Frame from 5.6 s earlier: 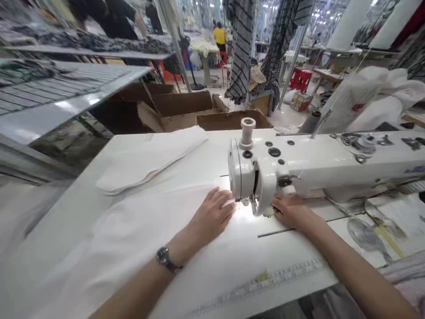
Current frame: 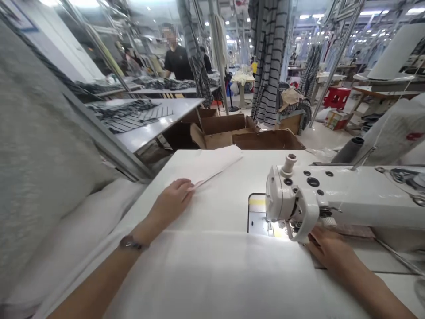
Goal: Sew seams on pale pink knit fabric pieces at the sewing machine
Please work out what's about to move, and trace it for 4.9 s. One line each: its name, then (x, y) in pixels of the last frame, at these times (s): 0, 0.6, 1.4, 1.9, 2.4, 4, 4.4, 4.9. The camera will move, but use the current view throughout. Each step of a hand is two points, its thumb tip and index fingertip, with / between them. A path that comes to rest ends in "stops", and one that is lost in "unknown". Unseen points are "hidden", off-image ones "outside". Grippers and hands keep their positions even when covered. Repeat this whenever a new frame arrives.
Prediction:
large pale pink fabric panel: (199, 275) (192, 283) (166, 287) (181, 270) (138, 290) (134, 268) (140, 250) (139, 253)
small pale pink pocket piece: (207, 167) (202, 172) outside (264, 317) outside (235, 300) (231, 266) (233, 269)
left hand: (192, 193)/(193, 191) (178, 176)/(189, 176) unknown
right hand: (304, 237)/(300, 232) (305, 258)/(301, 259) outside (305, 281)/(306, 285) outside/(312, 317) unknown

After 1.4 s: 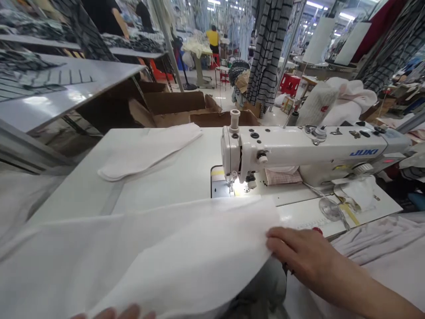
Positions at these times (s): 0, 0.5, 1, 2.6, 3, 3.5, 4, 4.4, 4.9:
large pale pink fabric panel: (113, 248) (133, 236) (73, 264) (61, 250) (67, 236) (67, 241) (70, 256) (133, 244) (159, 228)
small pale pink pocket piece: (196, 261) (223, 248) (205, 259) (194, 242) (192, 224) (194, 226) (203, 238) (242, 230) (247, 219)
right hand: (287, 250)/(272, 252) (256, 219)/(257, 222) (264, 241)/(256, 234) unknown

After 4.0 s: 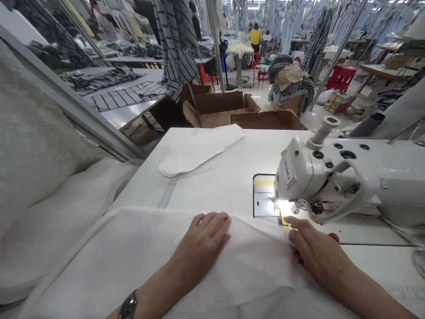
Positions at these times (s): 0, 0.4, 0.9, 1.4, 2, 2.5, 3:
large pale pink fabric panel: (139, 253) (186, 254) (207, 238) (207, 234) (202, 236) (209, 220) (205, 239)
small pale pink pocket piece: (252, 266) (298, 270) (300, 252) (298, 249) (290, 245) (254, 220) (262, 232)
left hand: (221, 230)/(233, 225) (264, 231)/(271, 222) (278, 217)/(282, 210) (281, 215)/(281, 208) (261, 223)/(266, 213) (249, 191)/(258, 188) (271, 260)/(277, 251)
right hand: (302, 246)/(289, 244) (342, 240)/(328, 228) (340, 212)/(332, 211) (339, 209)/(334, 209) (338, 211)/(332, 208) (290, 302)/(281, 291) (312, 308)/(294, 292)

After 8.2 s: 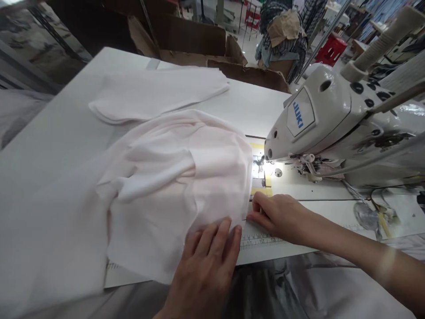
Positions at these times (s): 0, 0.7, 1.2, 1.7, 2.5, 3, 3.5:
large pale pink fabric panel: (100, 213) (106, 208) (99, 213) (90, 223) (139, 218) (141, 213) (143, 212)
small pale pink pocket piece: (209, 177) (210, 174) (212, 175) (216, 175) (206, 211) (197, 212) (197, 213)
black thread snips: (251, 201) (245, 221) (245, 222) (242, 249) (269, 218) (258, 213) (257, 214)
left hand: (221, 252)/(239, 232) (226, 251)/(240, 230) (219, 239)/(240, 228) (224, 215)/(242, 212) (248, 232)/(258, 221) (250, 234)/(261, 218) (246, 237)/(260, 221)
right hand: (250, 215)/(258, 214) (244, 218)/(253, 215) (244, 220)/(252, 212) (242, 255)/(238, 237) (272, 224)/(276, 224) (258, 211)/(267, 210) (257, 210)/(266, 209)

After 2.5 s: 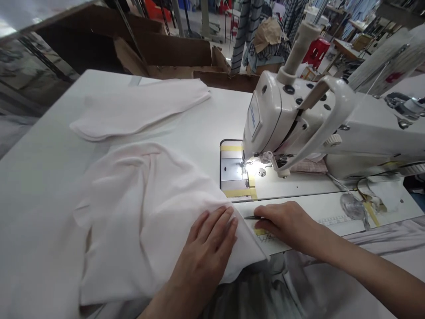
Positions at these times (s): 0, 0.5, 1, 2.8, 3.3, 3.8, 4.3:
large pale pink fabric panel: (113, 230) (117, 225) (121, 225) (160, 220) (190, 224) (186, 225) (110, 287)
small pale pink pocket piece: (186, 217) (178, 220) (179, 220) (227, 230) (250, 232) (247, 227) (236, 258)
black thread snips: (254, 218) (242, 215) (242, 215) (302, 258) (319, 250) (324, 259) hidden
right hand: (256, 224)/(261, 224) (242, 212)/(251, 211) (242, 212)/(251, 210) (280, 278)/(271, 259) (293, 248)/(317, 259) (300, 240)/(310, 250) (313, 291)/(328, 306)

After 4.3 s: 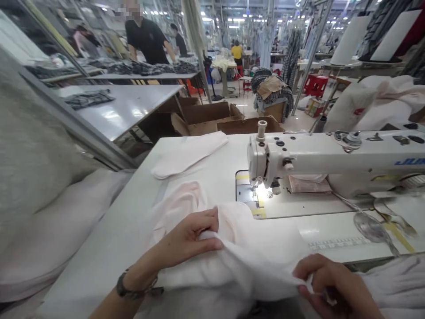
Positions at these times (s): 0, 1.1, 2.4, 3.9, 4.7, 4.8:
large pale pink fabric panel: (179, 248) (186, 262) (203, 209) (197, 210) (200, 216) (201, 215)
left hand: (224, 242)/(208, 246) (219, 234)/(219, 235) (255, 196)/(254, 198) (259, 201)/(249, 191) (253, 240)/(260, 231) (251, 246)/(260, 237)
right hand: (304, 284)/(317, 297) (296, 261)/(301, 267) (303, 186)/(301, 191) (270, 248)/(261, 242) (276, 251)/(261, 237) (273, 251)/(261, 242)

